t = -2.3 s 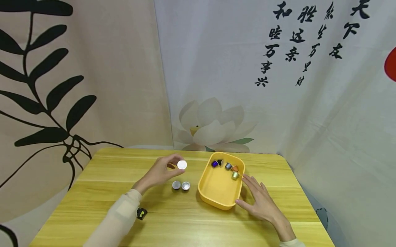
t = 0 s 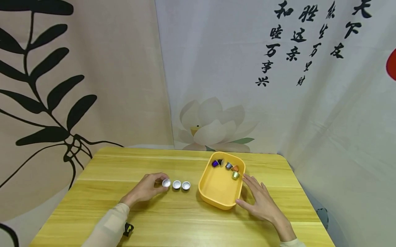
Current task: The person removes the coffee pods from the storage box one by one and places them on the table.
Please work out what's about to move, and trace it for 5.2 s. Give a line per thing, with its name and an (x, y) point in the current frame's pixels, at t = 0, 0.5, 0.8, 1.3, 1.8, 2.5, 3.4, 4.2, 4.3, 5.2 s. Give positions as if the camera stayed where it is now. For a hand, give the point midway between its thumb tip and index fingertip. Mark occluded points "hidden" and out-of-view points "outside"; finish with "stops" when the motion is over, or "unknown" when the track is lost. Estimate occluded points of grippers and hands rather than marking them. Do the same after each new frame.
left hand: (166, 185) (166, 185) (166, 186) (166, 185) (166, 185) (167, 182) (177, 171) (206, 168) (210, 168) (229, 171)

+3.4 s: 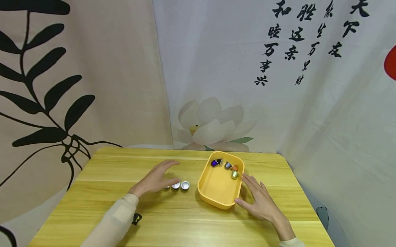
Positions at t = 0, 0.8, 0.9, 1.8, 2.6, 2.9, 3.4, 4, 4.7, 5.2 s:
green-gold coffee pod: (235, 175) (235, 175) (235, 175) (235, 175) (235, 175) (235, 174) (234, 175) (232, 176) (232, 169) (228, 169)
left hand: (176, 170) (205, 168) (209, 168) (228, 170) (232, 174) (233, 175) (232, 178) (229, 180) (230, 172) (226, 172)

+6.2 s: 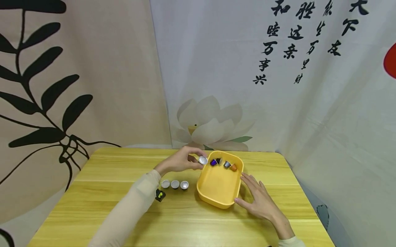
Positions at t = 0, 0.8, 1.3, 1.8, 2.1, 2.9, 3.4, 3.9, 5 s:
green-gold coffee pod: (203, 161) (183, 160) (167, 163) (159, 171) (156, 175) (154, 180) (155, 182) stops
left hand: (201, 163) (183, 160) (167, 164) (158, 172) (155, 175) (155, 181) (155, 183) stops

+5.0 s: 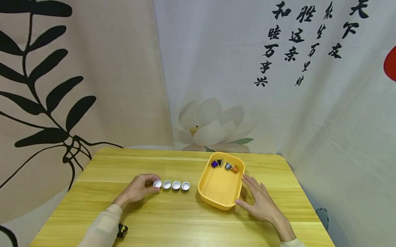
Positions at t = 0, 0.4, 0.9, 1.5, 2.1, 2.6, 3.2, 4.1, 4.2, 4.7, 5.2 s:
left hand: (157, 185) (157, 185) (160, 175) (186, 164) (216, 165) (228, 166) (231, 166) (232, 172) stops

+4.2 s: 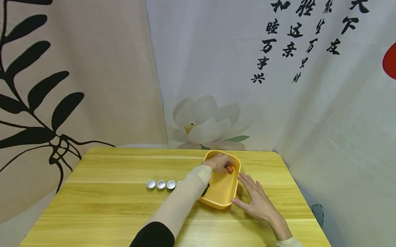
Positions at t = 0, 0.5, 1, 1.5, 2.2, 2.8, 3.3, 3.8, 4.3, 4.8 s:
orange coffee pod: (230, 169) (229, 172) (231, 168) (232, 164) (225, 163) (214, 166) (199, 165) (186, 170) (178, 180) (175, 191)
left hand: (227, 170) (226, 172) (228, 170) (229, 165) (222, 164) (211, 167) (198, 166) (185, 171) (177, 182) (175, 193)

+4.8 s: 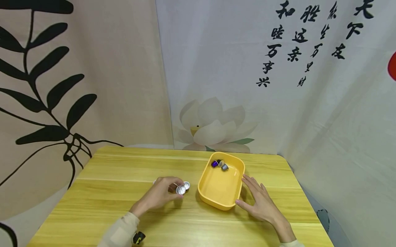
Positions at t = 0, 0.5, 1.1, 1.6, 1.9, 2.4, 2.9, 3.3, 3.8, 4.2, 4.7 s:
left hand: (180, 192) (181, 197) (181, 198) (182, 200) (182, 200) (183, 199) (181, 198) (180, 186) (199, 174) (212, 169) (222, 166)

